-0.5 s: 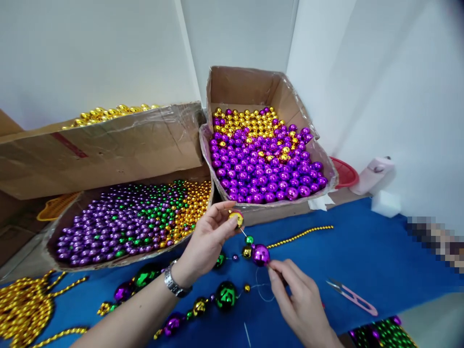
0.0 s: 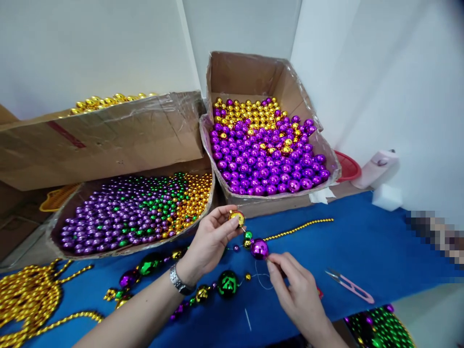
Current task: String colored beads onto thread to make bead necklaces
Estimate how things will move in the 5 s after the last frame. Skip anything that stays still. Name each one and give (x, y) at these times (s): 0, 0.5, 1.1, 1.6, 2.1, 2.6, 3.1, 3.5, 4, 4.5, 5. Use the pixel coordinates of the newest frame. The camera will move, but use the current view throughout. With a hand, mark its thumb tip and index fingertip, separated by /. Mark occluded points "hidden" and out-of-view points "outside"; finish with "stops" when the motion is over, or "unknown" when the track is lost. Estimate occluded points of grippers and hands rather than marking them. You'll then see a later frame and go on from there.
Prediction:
large gold bead: (237, 218) (234, 224) (233, 233) (247, 231) (246, 230) (248, 229) (242, 231) (235, 234) (234, 234) (237, 235) (259, 257)
threaded needle with large purple and small green beads: (259, 247) (257, 250) (252, 255) (261, 254) (263, 251) (263, 252) (258, 254) (253, 254) (254, 254) (258, 255) (266, 272)
small purple bead: hidden hidden hidden hidden hidden hidden hidden (193, 202) (218, 216) (223, 215) (258, 244)
left hand: (238, 219)/(237, 209) (239, 227)/(235, 215) (240, 239)/(235, 224) (175, 200)/(176, 200) (173, 209)/(178, 206) (180, 203)/(181, 204) (174, 222)/(178, 220) (193, 203)/(199, 198) (216, 214)/(218, 211) (223, 216)/(222, 210) (258, 244)/(261, 241)
right hand: (272, 266)/(266, 264) (269, 267)/(262, 265) (260, 263)/(259, 251) (268, 259)/(267, 247) (272, 257)/(269, 245) (271, 259)/(270, 246) (265, 259)/(265, 247) (262, 261)/(261, 249) (265, 261)/(263, 249) (270, 262)/(268, 249) (271, 273)/(268, 262)

